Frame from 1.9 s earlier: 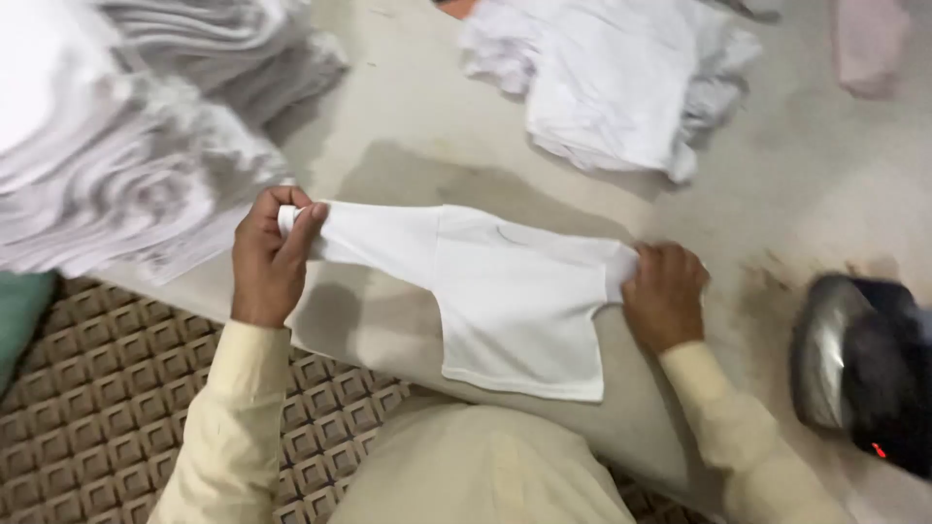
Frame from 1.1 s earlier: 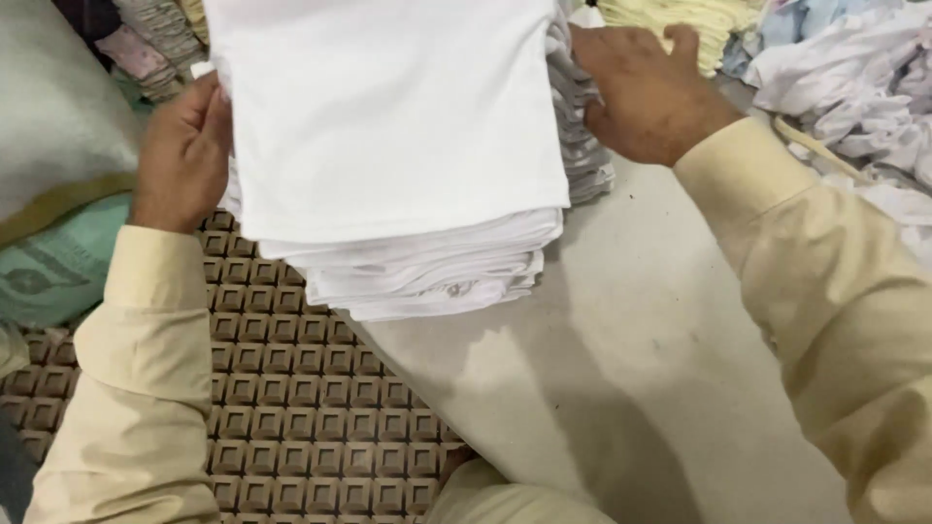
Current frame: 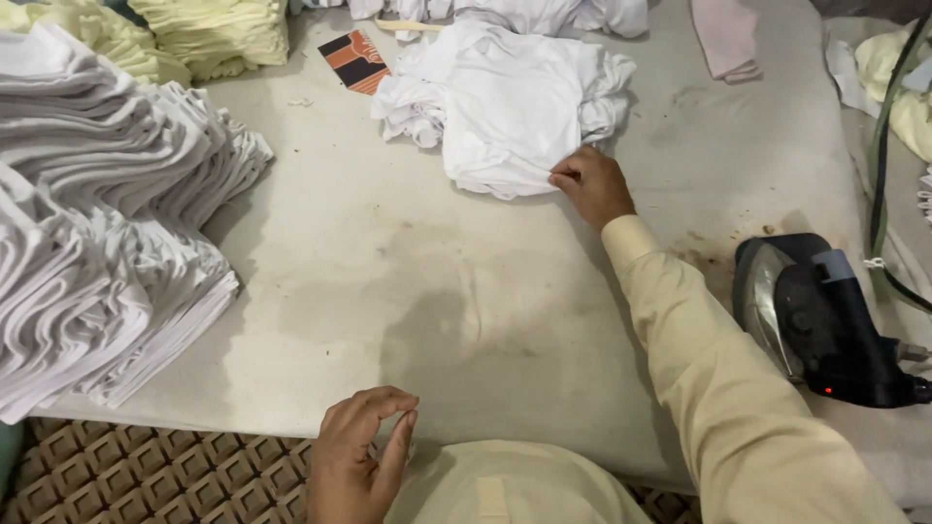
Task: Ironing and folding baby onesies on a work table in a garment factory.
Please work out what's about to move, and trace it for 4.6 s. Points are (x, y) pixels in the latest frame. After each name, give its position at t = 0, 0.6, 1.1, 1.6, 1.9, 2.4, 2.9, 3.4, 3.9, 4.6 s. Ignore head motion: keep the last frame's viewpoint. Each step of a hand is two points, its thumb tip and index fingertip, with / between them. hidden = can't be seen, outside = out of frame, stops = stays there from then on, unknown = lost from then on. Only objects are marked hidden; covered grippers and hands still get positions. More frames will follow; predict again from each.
white long-sleeved baby shirt: (513, 109) (491, 332) (483, 355) (512, 341) (492, 359) (504, 328) (496, 335) (478, 338) (479, 328) (487, 322)
left hand: (406, 419)/(415, 404) (460, 340)/(462, 312) (380, 374)/(384, 354) (384, 351)/(402, 330) (377, 307)/(390, 264) (434, 413)/(441, 386) (364, 279)/(347, 289) (345, 290)/(338, 305) (341, 302)/(325, 284) (410, 307)/(390, 265)
right hand: (552, 178)/(554, 178) (518, 305)/(511, 278) (583, 403)/(559, 371) (625, 366)/(626, 389) (611, 324)/(579, 320) (590, 415)/(578, 396) (586, 251)/(590, 218) (464, 296)/(460, 283) (468, 279)/(470, 276) (439, 397)/(439, 374)

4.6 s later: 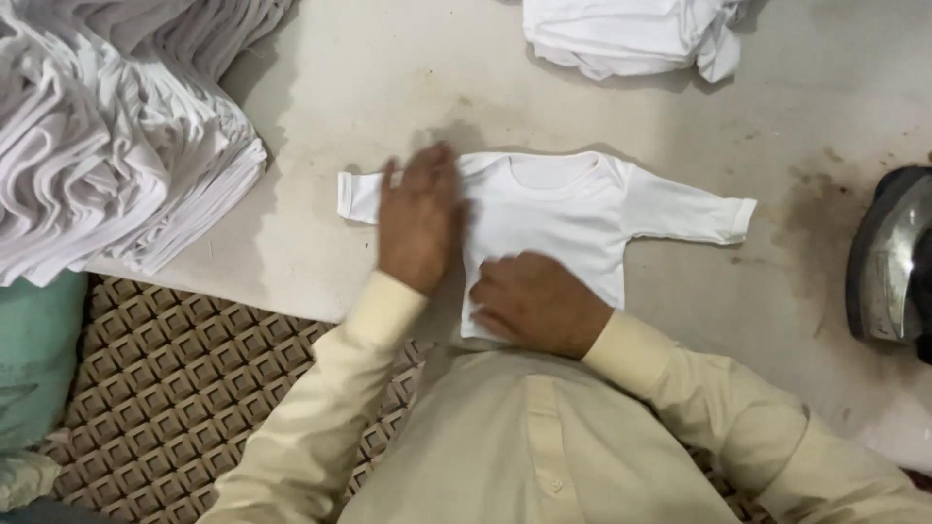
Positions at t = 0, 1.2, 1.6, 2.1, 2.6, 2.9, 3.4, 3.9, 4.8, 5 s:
white long-sleeved baby shirt: (546, 233) (559, 251) (558, 251) (559, 252) (552, 235) (552, 246) stops
black and silver steam iron: (896, 265) (896, 265) (896, 265) (896, 265) (896, 265) (896, 265) (896, 265) (902, 271) (672, 221) (631, 203)
left hand: (459, 204)/(441, 151) (586, 183)/(599, 171) (589, 170)/(582, 162) (591, 163)/(598, 157) (655, 218)/(648, 166) (649, 228)/(639, 166) (656, 234)/(643, 166) (652, 233)/(641, 161) (528, 182)/(529, 134) (531, 209)/(509, 157)
right hand: (482, 307)/(485, 283) (743, 215)/(758, 188) (753, 225)/(756, 190) (750, 229)/(749, 201) (737, 225)/(750, 192) (655, 223)/(687, 178) (612, 341)/(614, 346) outside (673, 200)/(676, 167) (626, 150)/(635, 124)

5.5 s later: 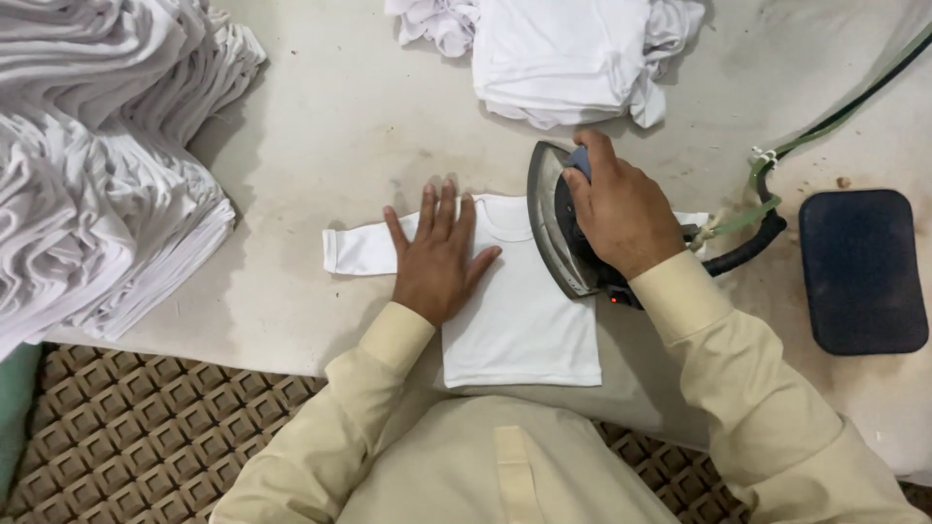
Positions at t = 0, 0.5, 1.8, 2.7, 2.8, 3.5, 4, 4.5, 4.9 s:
black and silver steam iron: (585, 223) (543, 226) (480, 310) (488, 307) (493, 262) (602, 272) (700, 270) (874, 302) (867, 287)
left hand: (492, 245)/(461, 194) (340, 246)/(329, 244) (326, 248)/(287, 230) (322, 249)/(292, 224) (322, 249)/(291, 224) (489, 303)/(474, 258) (536, 339)/(505, 268) (532, 340)/(510, 268) (356, 231)/(332, 223)
right hand: (571, 174)/(579, 142) (534, 216)/(529, 169) (440, 306)/(428, 266) (459, 299)/(463, 252) (461, 220)/(474, 188) (595, 228)/(617, 198) (708, 222)/(730, 200) outside/(915, 243) (689, 227)/(701, 185)

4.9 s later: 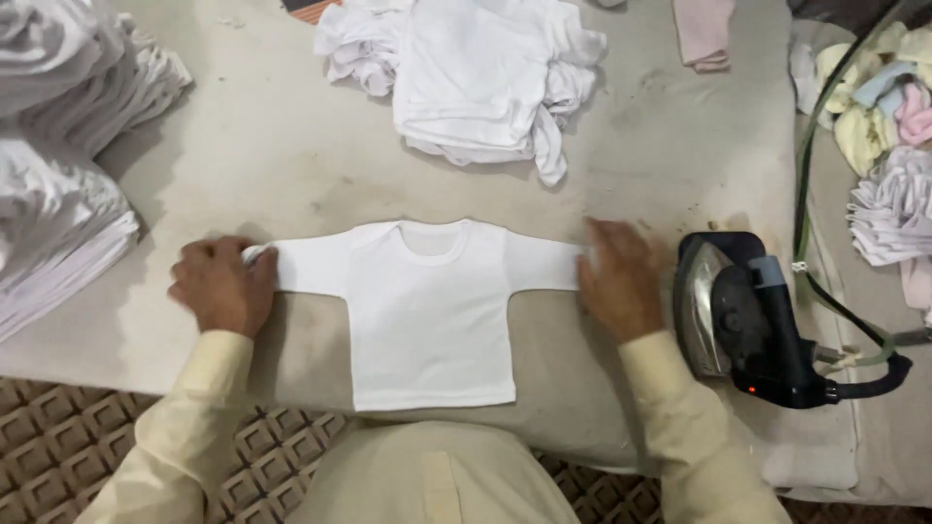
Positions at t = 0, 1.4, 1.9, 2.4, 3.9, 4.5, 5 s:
white long-sleeved baby shirt: (433, 313) outside outside outside outside hidden hidden
white long-sleeved baby shirt: (469, 73) (469, 73) (470, 60) (391, 352) (375, 255) (435, 314) (430, 316)
left hand: (276, 253)/(252, 244) outside (287, 375)/(296, 352) (336, 378)/(355, 367) (219, 293)/(257, 265) (326, 237)/(336, 200) (258, 268)/(244, 268)
right hand: (589, 257)/(597, 220) (366, 308)/(363, 284) (523, 115)/(520, 111) (400, 333)/(391, 320) (537, 342)/(527, 303) (543, 263)/(554, 242) (468, 276)/(472, 258)

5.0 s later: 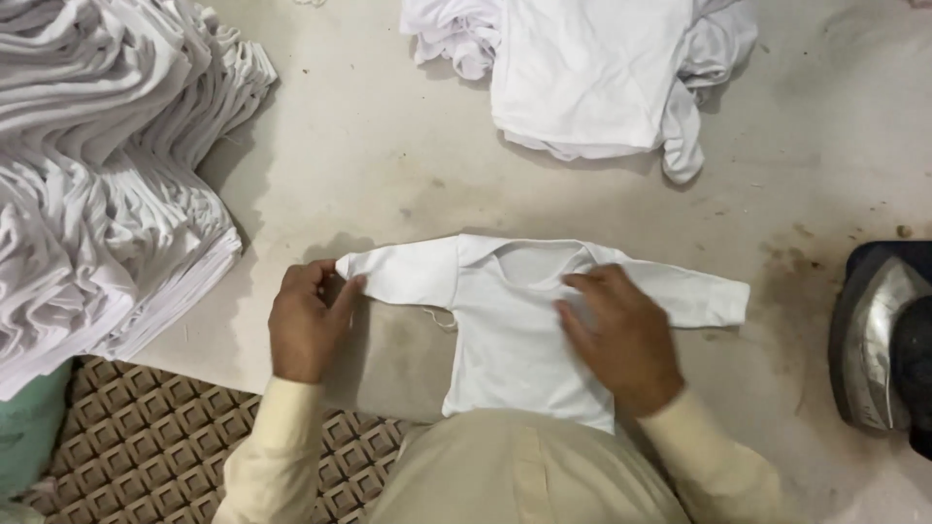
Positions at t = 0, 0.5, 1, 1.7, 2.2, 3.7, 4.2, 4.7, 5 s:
left hand: (356, 275)/(342, 273) (338, 255)/(331, 264) (340, 273)/(319, 256) (399, 281)/(378, 237) (511, 360)/(496, 295) (577, 254)/(576, 246) (583, 251)/(563, 230) (572, 235)/(576, 227) (641, 312)/(624, 243)
right hand: (577, 295)/(581, 274) (523, 244)/(531, 218) (503, 276)/(485, 254) (478, 358)/(481, 342) (488, 445)/(494, 417) (725, 305)/(732, 268) (742, 304)/(746, 263) (735, 296)/(736, 272) (729, 291)/(733, 262)

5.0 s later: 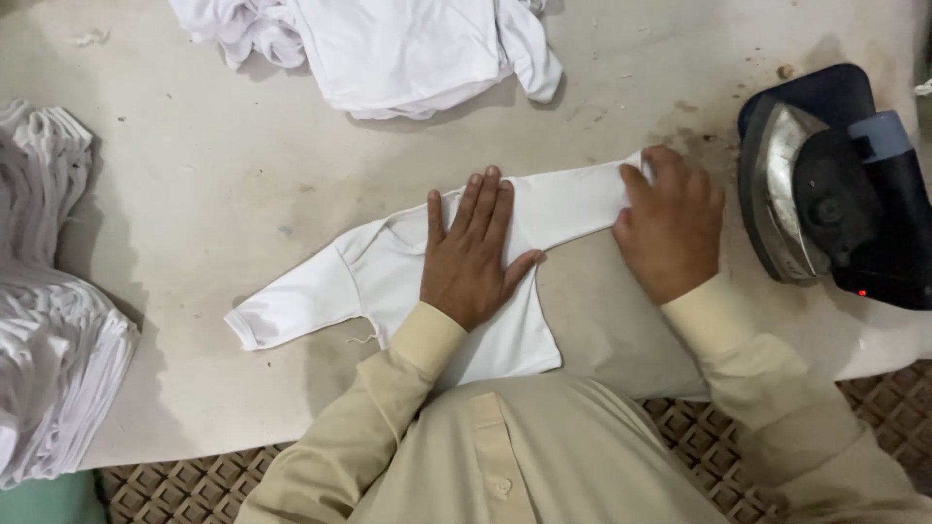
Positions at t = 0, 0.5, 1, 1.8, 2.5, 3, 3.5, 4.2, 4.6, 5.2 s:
white long-sleeved baby shirt: (459, 284) (455, 293) (455, 293) (455, 293) (441, 308) (414, 311) (410, 344) stops
black and silver steam iron: (830, 201) (830, 201) (687, 220) (497, 242) (426, 236) (357, 252) (247, 335) (367, 269) (399, 365) (510, 228)
left hand: (545, 249)/(510, 184) (544, 253)/(512, 186) (539, 255)/(506, 184) (393, 257)/(368, 214) (247, 329)/(245, 346) (233, 348)/(234, 321) (161, 380)/(150, 372) (185, 367)/(172, 360) (191, 370)/(181, 362) (462, 359)/(422, 309)
right hand: (627, 195)/(622, 165) (646, 209)/(672, 147) (679, 213)/(692, 172) (485, 277)/(484, 229) (416, 261)/(415, 212) (343, 294)/(336, 251) (188, 360)/(194, 318) (307, 228)/(351, 208) (363, 375)/(377, 326) (479, 173)/(521, 161)

